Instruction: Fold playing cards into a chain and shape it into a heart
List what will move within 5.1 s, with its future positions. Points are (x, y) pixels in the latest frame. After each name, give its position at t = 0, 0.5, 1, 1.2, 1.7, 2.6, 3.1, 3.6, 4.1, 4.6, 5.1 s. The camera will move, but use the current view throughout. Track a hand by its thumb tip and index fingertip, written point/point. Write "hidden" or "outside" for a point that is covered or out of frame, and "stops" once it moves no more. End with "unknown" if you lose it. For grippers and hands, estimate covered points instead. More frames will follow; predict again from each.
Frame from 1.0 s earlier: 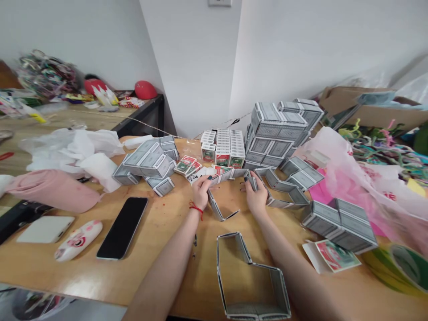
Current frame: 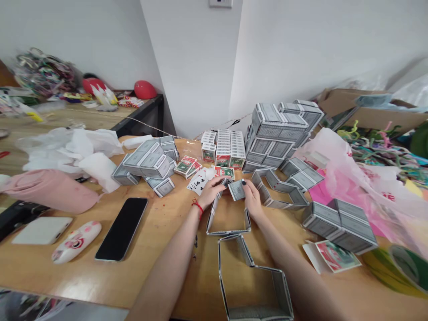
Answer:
left hand: (225, 188)/(232, 179) (225, 181)/(227, 180) (228, 181)/(229, 181) (229, 181)/(229, 181) (229, 181)/(229, 181) (227, 179)/(228, 180) (229, 181)/(230, 179) stops
right hand: (243, 185)/(239, 188) (244, 185)/(245, 182) (239, 188)/(239, 186) (240, 189)/(239, 186) (241, 189)/(240, 188) (241, 189)/(240, 188) (241, 190)/(238, 187) (240, 191)/(238, 188) (240, 191)/(241, 192) stops

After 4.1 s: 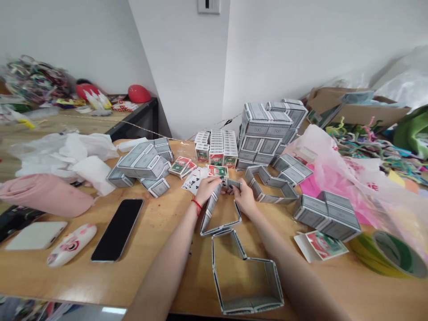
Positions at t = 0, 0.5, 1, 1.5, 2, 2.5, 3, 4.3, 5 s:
open chain of folded playing cards: (221, 208) (219, 208) (219, 209) (218, 209) (217, 207) (219, 204) (221, 205) (218, 214) (212, 205)
left hand: (223, 181)/(225, 179) (223, 181)/(225, 180) (223, 181)/(227, 178) (224, 180)/(228, 179) (223, 181)/(227, 178) (221, 187)/(226, 176) (220, 186)/(225, 179) (204, 177)/(204, 166) (185, 174)/(181, 165)
right hand: (233, 188)/(234, 189) (233, 189)/(234, 190) (231, 189)/(231, 189) (229, 189)/(228, 185) (229, 188)/(228, 183) (233, 186)/(233, 182) (232, 186)/(232, 185) (240, 178)/(232, 180) (237, 181)/(229, 184)

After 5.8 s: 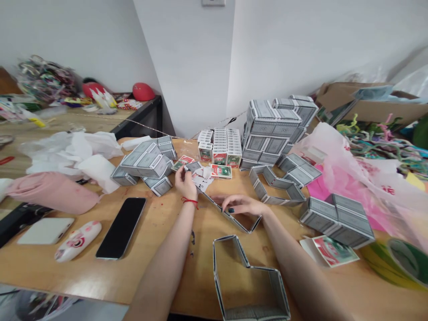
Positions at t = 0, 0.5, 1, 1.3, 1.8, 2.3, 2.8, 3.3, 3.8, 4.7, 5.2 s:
open chain of folded playing cards: (219, 205) (219, 212) (222, 181) (222, 188) (223, 192) (221, 191) (226, 194) (226, 197) (226, 197) (227, 203) (226, 203)
left hand: (189, 172)/(185, 166) (190, 172)/(186, 166) (186, 172)/(185, 167) (184, 173)/(181, 167) (201, 176)/(204, 169) (205, 175)/(210, 172) (216, 185)/(220, 179) (213, 185)/(221, 179) stops
right hand: (233, 213)/(225, 213) (238, 209)/(221, 199) (245, 180)/(235, 181) (238, 190)/(236, 181) (231, 190)/(229, 184) (239, 187)/(234, 179) (238, 185)/(236, 175) (242, 189)/(234, 181) (242, 192)/(234, 180) (242, 184)/(233, 183) (242, 184)/(234, 186)

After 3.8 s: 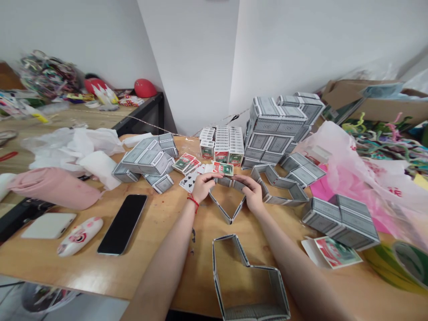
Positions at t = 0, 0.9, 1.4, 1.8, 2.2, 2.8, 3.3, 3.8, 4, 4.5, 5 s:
open chain of folded playing cards: (227, 196) (228, 201) (228, 202) (226, 202) (226, 202) (226, 202) (225, 202) (226, 201) (228, 205) (227, 202) (232, 202)
black-suit playing card: hidden hidden hidden (197, 179) (197, 179) (200, 175) (200, 174) (198, 177) (200, 169) (215, 176) (219, 178)
left hand: (214, 183)/(223, 179) (213, 186)/(222, 181) (213, 185)/(221, 180) (199, 176)/(199, 172) (201, 189)/(189, 174) (206, 183)/(200, 165) (206, 183)/(202, 166) (198, 175)/(195, 167) (197, 171)/(192, 164) (211, 180)/(211, 177) (213, 183)/(214, 181)
right hand: (244, 191)/(235, 179) (244, 183)/(234, 181) (244, 183)/(236, 185) (244, 182)/(236, 185) (242, 181)/(233, 183) (242, 181)/(233, 183) (240, 185)/(234, 182) (244, 193)/(236, 189) (244, 194)/(235, 193) (244, 187)/(237, 181) (245, 187)/(239, 180)

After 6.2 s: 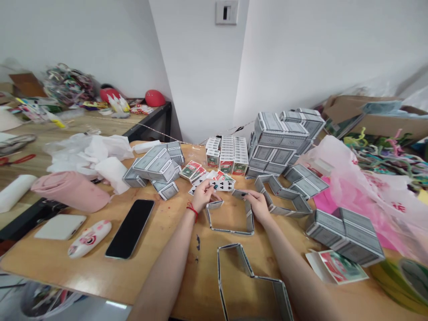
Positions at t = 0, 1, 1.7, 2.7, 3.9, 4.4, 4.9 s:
open chain of folded playing cards: (231, 215) (229, 228) (227, 230) stops
black-suit playing card: (222, 185) (224, 186) (225, 188) (227, 189) stops
left hand: (216, 187)/(216, 186) (216, 188)/(219, 186) (217, 185)/(220, 186) (222, 187)/(223, 186) (224, 189)/(229, 189) (223, 187)/(231, 186) (227, 190)/(234, 189)

